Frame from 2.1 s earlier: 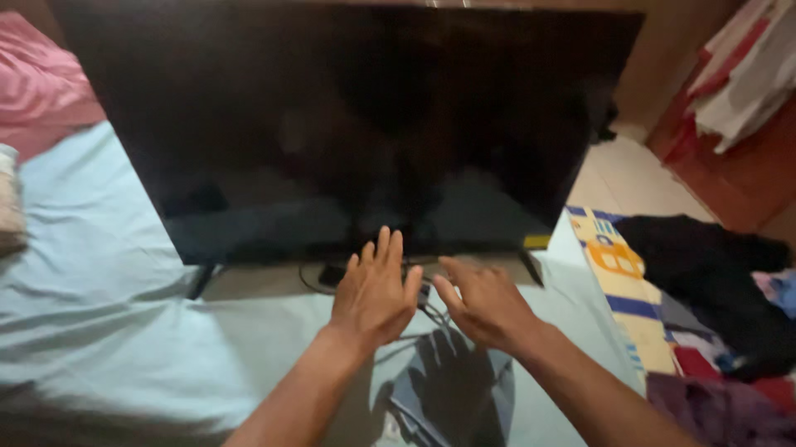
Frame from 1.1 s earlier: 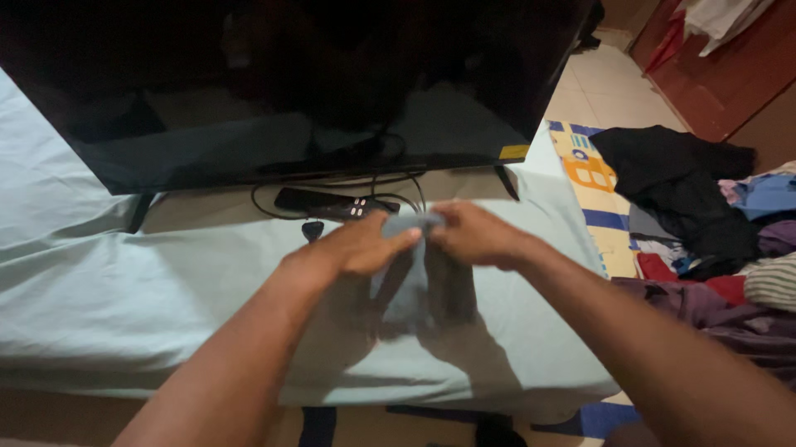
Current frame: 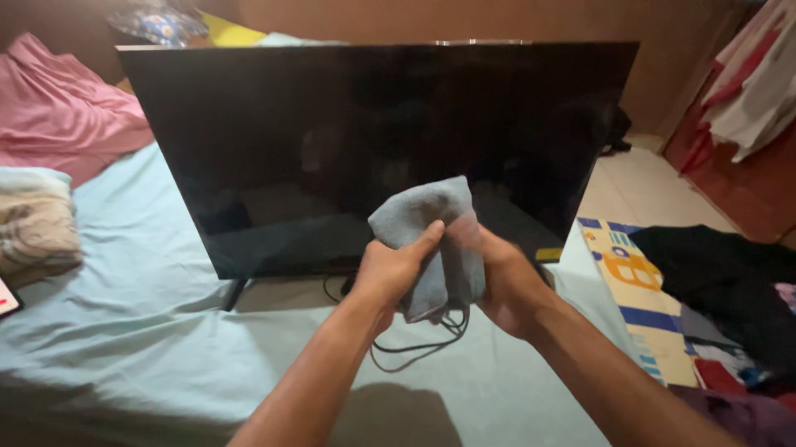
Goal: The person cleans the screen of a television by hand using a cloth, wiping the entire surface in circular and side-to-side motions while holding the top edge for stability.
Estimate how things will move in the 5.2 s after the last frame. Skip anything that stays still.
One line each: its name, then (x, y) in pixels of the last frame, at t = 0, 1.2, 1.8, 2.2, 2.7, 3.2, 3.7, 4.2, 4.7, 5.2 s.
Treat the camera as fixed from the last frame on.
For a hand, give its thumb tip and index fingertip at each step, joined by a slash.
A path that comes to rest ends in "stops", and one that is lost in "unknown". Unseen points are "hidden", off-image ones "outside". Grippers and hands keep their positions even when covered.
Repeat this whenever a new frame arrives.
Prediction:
blue-grey cleaning cloth: (430, 246) (431, 196) (469, 141) (494, 74) (534, 81) (461, 105) (438, 91) (483, 58) (527, 53) (536, 49)
left hand: (440, 225)/(434, 242) (438, 198)/(426, 174) (428, 135)/(422, 143) (394, 78)/(378, 49) (385, 69)/(375, 49) (386, 71)/(372, 44) (385, 66)/(367, 46) (384, 72)/(367, 48) (403, 85)/(389, 48) (414, 76)/(403, 45)
right hand: (465, 225)/(436, 227) (454, 192)/(455, 182) (474, 171)/(503, 118) (480, 125)/(495, 62) (506, 134)/(511, 101) (443, 169)/(438, 111) (428, 142)/(418, 99) (454, 113)/(470, 41) (496, 99)/(527, 39) (525, 77)/(521, 41)

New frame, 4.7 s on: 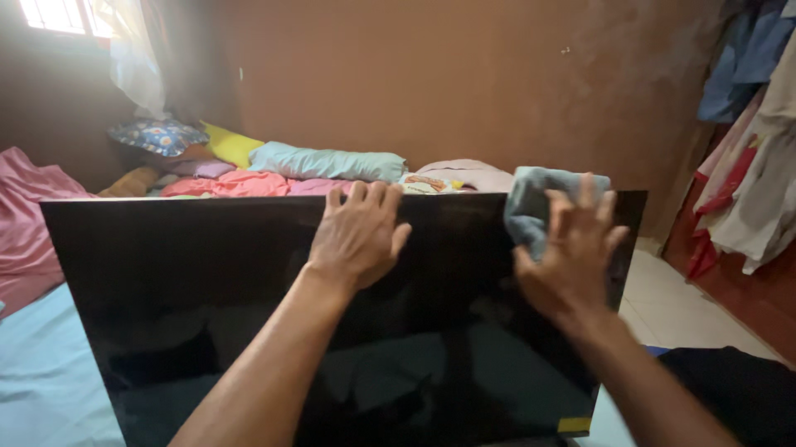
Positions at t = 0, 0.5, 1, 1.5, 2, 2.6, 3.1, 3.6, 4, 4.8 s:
blue-grey cleaning cloth: (553, 209) (566, 209) (477, 254) (522, 245) (597, 237) (608, 240) (601, 246) (618, 206) (512, 252) (605, 243)
left hand: (408, 228)/(393, 189) (422, 221)/(409, 188) (422, 221)/(410, 187) (425, 220)/(410, 188) (428, 221)/(406, 189) (451, 226)/(438, 184) (456, 228)/(439, 188) (457, 227)/(441, 187) (456, 230)/(441, 188) (454, 229)/(446, 183)
right hand: (515, 246)/(547, 187) (549, 227)/(544, 192) (462, 288)/(443, 251) (485, 282)/(510, 227) (553, 261)/(600, 212) (570, 262)/(621, 215) (557, 287)/(579, 236) (575, 238)/(626, 185) (491, 287)/(495, 246) (568, 269)/(615, 221)

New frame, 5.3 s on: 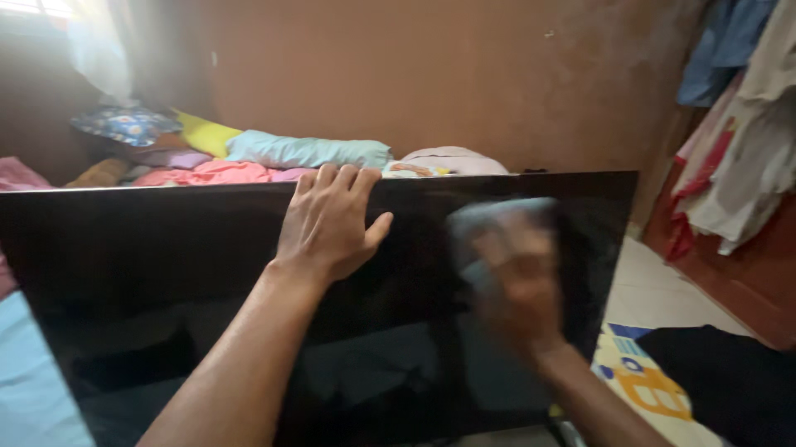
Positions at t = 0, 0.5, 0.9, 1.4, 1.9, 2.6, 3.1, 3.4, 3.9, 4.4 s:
blue-grey cleaning cloth: (500, 238) (420, 235) (461, 223) (462, 212) (462, 213) (426, 219) (527, 250) (387, 309) (553, 244) (509, 241)
left hand: (389, 218)/(373, 175) (370, 223)/(354, 180) (357, 218)/(350, 182) (312, 215)/(297, 175) (316, 221)/(307, 179) (318, 226)/(316, 183) (349, 218)/(318, 170) (384, 215)/(363, 173) (392, 219)/(374, 170) (388, 218)/(369, 168)
right hand: (485, 273)/(483, 234) (393, 270)/(391, 220) (427, 256)/(441, 203) (424, 248)/(445, 191) (419, 258)/(448, 194) (379, 265)/(410, 197) (487, 274)/(543, 224) (353, 344)/(341, 301) (510, 273)/(555, 224) (481, 279)/(498, 223)

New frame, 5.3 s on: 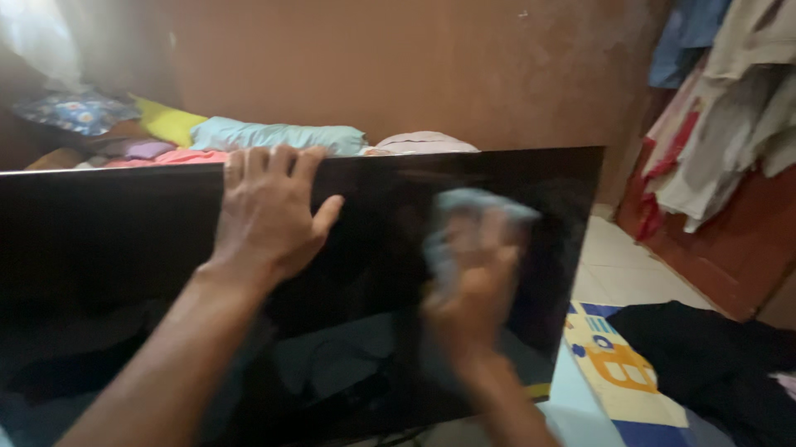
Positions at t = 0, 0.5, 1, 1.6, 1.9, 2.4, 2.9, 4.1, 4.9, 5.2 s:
blue-grey cleaning cloth: (475, 236) (526, 235) (535, 215) (524, 267) (534, 253) (541, 244) (520, 287) (426, 341) (421, 259) (356, 309)
left hand: (341, 200)/(319, 148) (363, 189)/(349, 150) (366, 181)/(353, 139) (361, 176)/(348, 136) (365, 180)/(353, 141) (367, 174)/(356, 139) (368, 169)/(355, 129) (373, 175)/(360, 139) (368, 177)/(357, 142) (366, 168)/(357, 143)
right hand: (445, 272)/(458, 217) (487, 275)/(524, 215) (507, 263)/(534, 199) (505, 309)/(519, 248) (509, 296)/(526, 238) (514, 287)/(537, 228) (494, 334)/(505, 273) (404, 369)/(388, 350) (405, 284)/(399, 251) (332, 337)/(318, 295)

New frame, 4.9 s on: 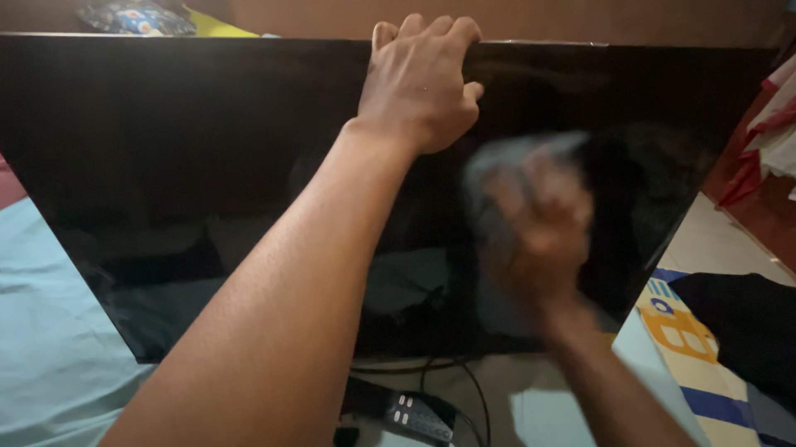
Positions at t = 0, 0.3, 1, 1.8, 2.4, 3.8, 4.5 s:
blue-grey cleaning cloth: (522, 192) (443, 239) (460, 185) (517, 168) (641, 179) (600, 96) (666, 154)
left hand: (479, 88)/(470, 43) (479, 75)/(469, 45) (487, 62)/(466, 53) (482, 67)/(463, 49) (478, 75)/(458, 47) (481, 74)/(467, 66) (466, 98)/(467, 59)
right hand: (498, 220)/(500, 180) (414, 265)/(406, 220) (422, 213)/(407, 165) (486, 189)/(473, 161) (598, 222)/(637, 160) (549, 145)/(596, 62) (609, 193)/(684, 131)

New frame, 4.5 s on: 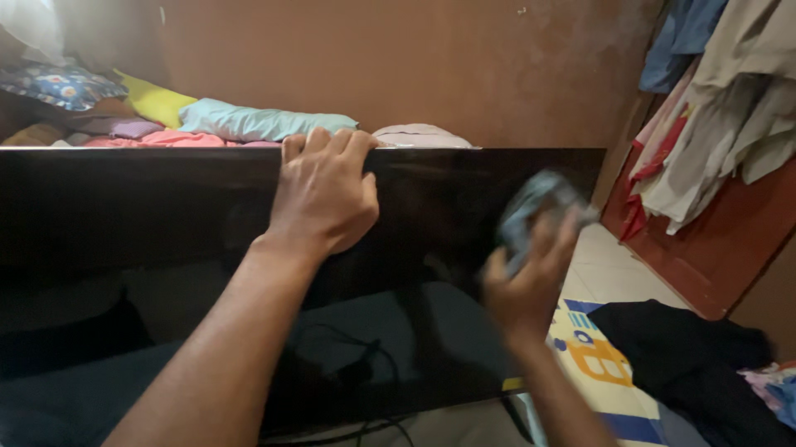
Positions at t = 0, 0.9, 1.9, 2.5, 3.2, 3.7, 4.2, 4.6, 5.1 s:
blue-grey cleaning cloth: (542, 217) (438, 190) (384, 213) (363, 217) (365, 237) (349, 241) (319, 224) (227, 188) (193, 166)
left hand: (372, 178)/(372, 145) (363, 179)/(357, 120) (461, 268)/(418, 181) (400, 232)/(386, 173) (394, 251)/(398, 206) (375, 251)/(375, 202) (347, 242)/(342, 185) (271, 202)/(229, 143) (219, 154)/(211, 131)
right hand: (505, 250)/(551, 200) (403, 230)/(418, 169) (411, 126)/(416, 105) (398, 122)/(413, 167) (360, 117)/(380, 154) (356, 125)/(371, 171) (369, 138)/(373, 148) (385, 173)/(381, 162) (391, 198)/(393, 138)

